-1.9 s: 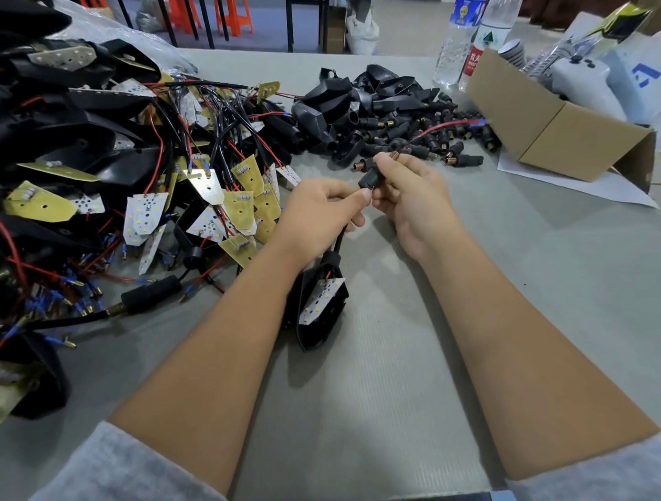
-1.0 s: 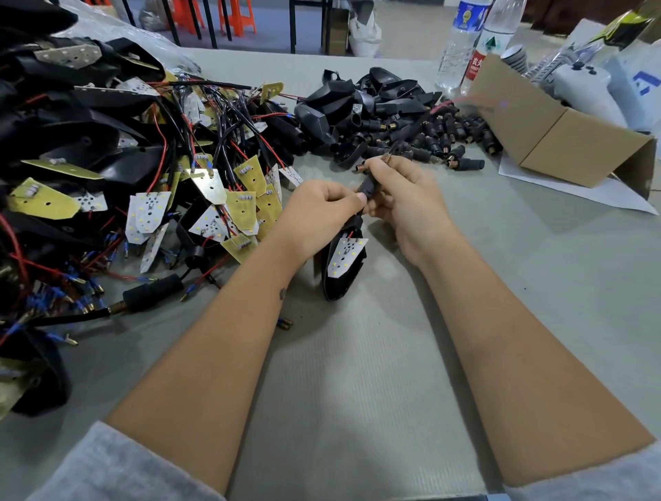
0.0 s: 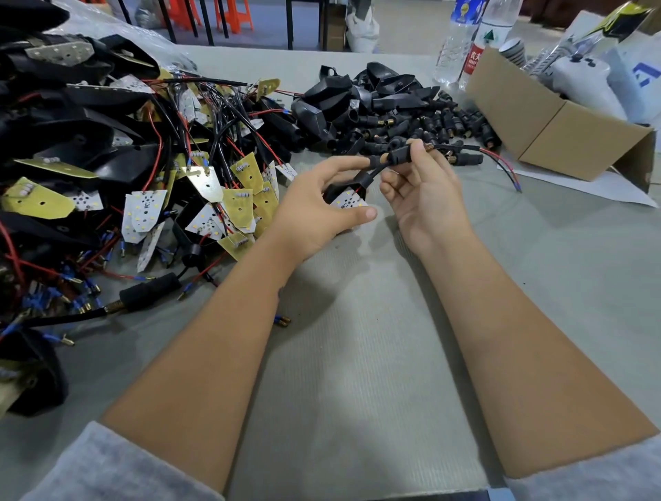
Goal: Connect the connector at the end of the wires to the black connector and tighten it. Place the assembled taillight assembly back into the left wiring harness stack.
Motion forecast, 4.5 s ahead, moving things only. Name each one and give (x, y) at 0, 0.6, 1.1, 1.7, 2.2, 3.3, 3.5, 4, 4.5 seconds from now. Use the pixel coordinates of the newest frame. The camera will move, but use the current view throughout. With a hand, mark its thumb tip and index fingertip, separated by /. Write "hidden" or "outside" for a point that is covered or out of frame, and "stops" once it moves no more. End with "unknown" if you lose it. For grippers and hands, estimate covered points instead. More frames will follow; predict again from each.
black taillight assembly with LED board and wires: (347, 196) (342, 198) (341, 205) (340, 201) (301, 147) (284, 82) outside outside outside
black rubber connector with brass thread: (399, 156) (379, 165) (391, 171) (395, 173) (371, 152) (322, 129) (272, 92) outside hidden
left hand: (375, 212)/(370, 161) (360, 190)/(361, 176) (351, 192)/(363, 190) (348, 187)/(354, 182) (292, 146)/(302, 150) (302, 132)/(327, 119) (270, 86)/(287, 73) outside outside
right hand: (411, 142)/(411, 156) (383, 154)/(385, 164) (419, 155)/(422, 164) (430, 163)/(424, 169) (422, 158)/(411, 166) (334, 150)/(337, 165) (276, 120)/(286, 132) outside (35, 125)/(13, 134)

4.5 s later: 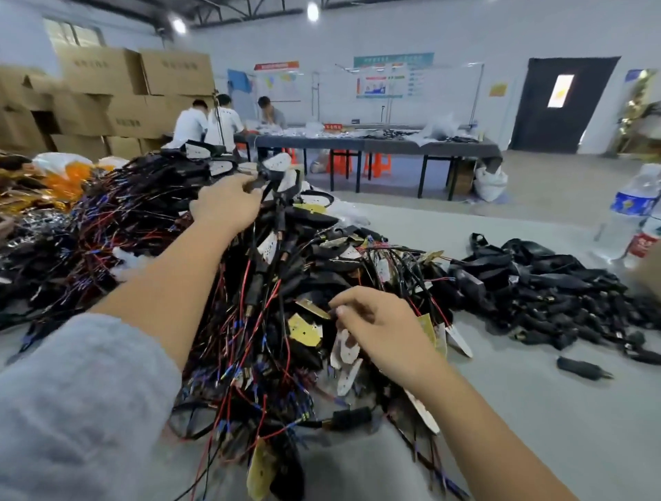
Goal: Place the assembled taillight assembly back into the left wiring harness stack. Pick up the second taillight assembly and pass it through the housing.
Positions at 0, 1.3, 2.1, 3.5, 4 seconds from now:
black taillight assembly with LED board and wires: (275, 166) (261, 192) hidden hidden hidden
white and yellow LED board with wires: hidden hidden (452, 430) (500, 439) (503, 467)
left hand: (258, 188)/(253, 177) (426, 308)/(433, 304) (552, 398)/(551, 374) (476, 333)/(490, 326) (502, 331)/(475, 313)
right hand: (340, 305)/(327, 309) (493, 372)/(482, 379) (575, 379)/(569, 339) (539, 351)/(528, 348) (531, 356)/(532, 361)

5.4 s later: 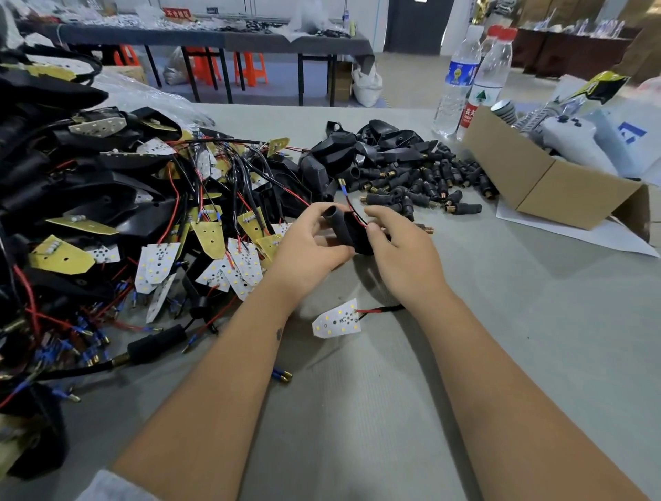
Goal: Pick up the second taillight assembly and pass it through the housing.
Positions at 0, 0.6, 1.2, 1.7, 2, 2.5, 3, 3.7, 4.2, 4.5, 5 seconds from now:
white and yellow LED board with wires: (337, 320) (342, 334) (346, 340) (350, 354) (356, 369) (365, 385) (370, 385) (378, 384) (380, 307) (385, 307) (358, 228)
black plastic taillight housing: (351, 230) (360, 232) (349, 221) (350, 226) (353, 231) (354, 229) (370, 229) (358, 231) (358, 232) (354, 232) (312, 198)
left hand: (353, 251)/(352, 213) (361, 249)/(360, 221) (344, 232)/(339, 195) (340, 212)/(346, 204) (351, 222)/(355, 209) (338, 213)/(359, 208) (311, 197)/(328, 204) (324, 207)/(342, 206) (258, 186)/(266, 183) (317, 203)/(327, 198) (261, 189)/(270, 185)
right hand: (372, 223)/(364, 206) (372, 232)/(356, 216) (363, 226)/(350, 227) (365, 222)/(353, 222) (358, 224)/(350, 225) (350, 237)/(338, 217) (356, 235)/(363, 211) (333, 243)/(353, 223) (334, 244)/(355, 222) (327, 249)/(344, 218) (363, 218)/(348, 225)

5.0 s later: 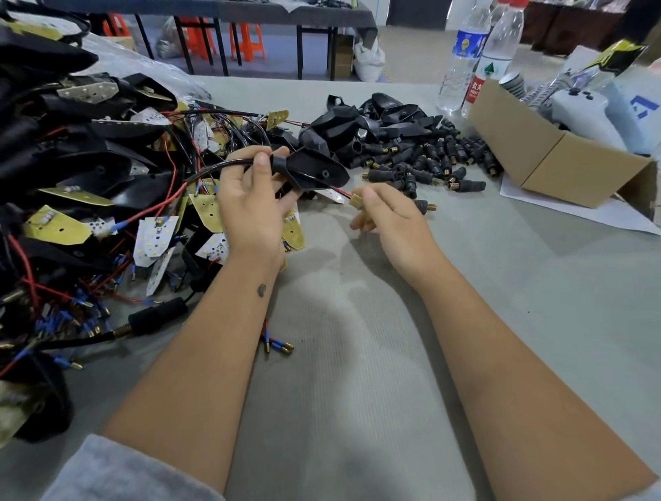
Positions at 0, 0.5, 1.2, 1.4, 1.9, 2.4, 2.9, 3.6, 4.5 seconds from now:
white and yellow LED board with wires: (360, 202) (380, 197) (356, 204) (356, 207) (359, 206) (356, 207) (341, 233) (371, 303) (412, 328)
black plastic taillight housing: (313, 170) (327, 179) (351, 204) (351, 207) (351, 208) (355, 210) (339, 231) (372, 303) (408, 331)
left hand: (261, 160)/(270, 156) (269, 157)/(284, 155) (319, 180)/(329, 175) (316, 183)/(328, 178) (317, 187)/(332, 182) (314, 180)/(329, 176) (313, 175)/(335, 179) (392, 236)/(400, 266) (253, 168)/(277, 166)
right hand: (365, 192)/(350, 199) (365, 198)/(371, 184) (353, 204)/(361, 198) (350, 205)/(355, 199) (358, 205)/(357, 190) (348, 207)/(361, 183) (355, 173)/(354, 222) (374, 179)/(356, 193) (333, 214)/(338, 235)

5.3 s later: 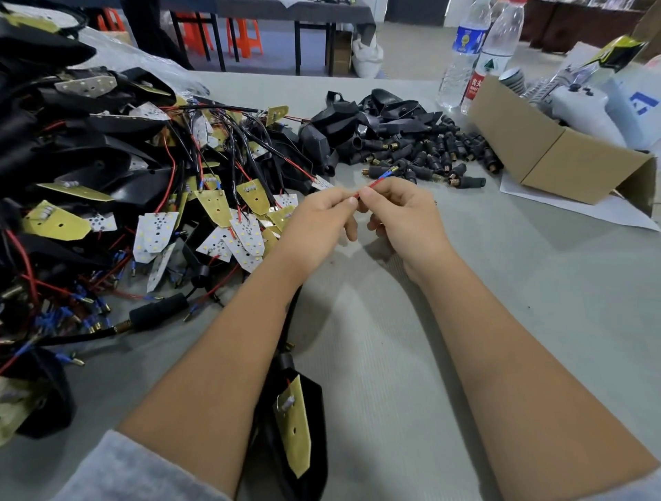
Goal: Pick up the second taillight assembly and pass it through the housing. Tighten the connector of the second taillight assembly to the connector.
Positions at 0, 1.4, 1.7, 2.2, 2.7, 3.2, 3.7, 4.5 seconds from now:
white and yellow LED board with wires: (293, 424) (295, 428) (295, 429) (293, 431) (294, 429) (294, 442) (286, 436) (329, 417)
black plastic taillight housing: (295, 431) (295, 437) (295, 438) (293, 438) (294, 436) (292, 440) (289, 436) (317, 433)
black rubber connector with brass thread: hidden hidden (408, 182) (386, 192) (362, 202) (359, 204) (366, 197) (393, 191)
left hand: (350, 195)/(366, 207) (356, 191)/(358, 199) (354, 192)/(355, 201) (357, 195)/(358, 205) (330, 206)/(341, 196) (333, 194)/(341, 179) (307, 162)/(322, 157) (363, 204)/(370, 194)
right hand: (363, 190)/(360, 200) (384, 186)/(393, 181) (416, 167)/(411, 181) (384, 175)/(380, 186) (371, 173)/(351, 193) (370, 185)/(346, 192) (392, 172)/(358, 184) (420, 171)/(389, 182)

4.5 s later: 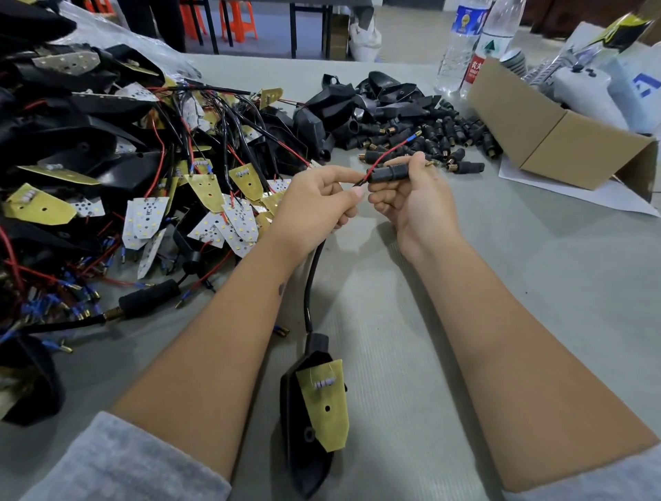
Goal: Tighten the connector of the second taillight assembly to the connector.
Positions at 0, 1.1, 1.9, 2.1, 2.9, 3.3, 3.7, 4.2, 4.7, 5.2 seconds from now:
white and yellow LED board with wires: (324, 403) (307, 451) (312, 423) (295, 409) (299, 407) (297, 404) (325, 407) (307, 402) (322, 413) (325, 407)
black plastic taillight housing: (313, 418) (289, 445) (288, 429) (283, 413) (289, 410) (290, 409) (311, 417) (302, 409) (301, 412) (311, 416)
black rubber connector with brass thread: (389, 174) (355, 195) (379, 176) (385, 172) (375, 173) (382, 170) (383, 172) (380, 173) (379, 173) (380, 167)
left hand: (359, 188)/(366, 178) (351, 179)/(354, 158) (322, 157)/(328, 158) (348, 175)/(353, 177) (350, 174)/(354, 177) (355, 169)/(350, 175) (344, 167)/(351, 171) (358, 181)/(362, 183) (353, 176)/(353, 180) (353, 181)/(352, 176)
right hand: (417, 155)/(385, 166) (367, 163)/(350, 186) (398, 157)/(369, 168) (407, 157)/(378, 164) (396, 151)/(369, 163) (401, 151)/(374, 161) (401, 155)/(369, 164) (372, 161)/(374, 169) (367, 158)/(374, 164) (368, 164)/(372, 158)

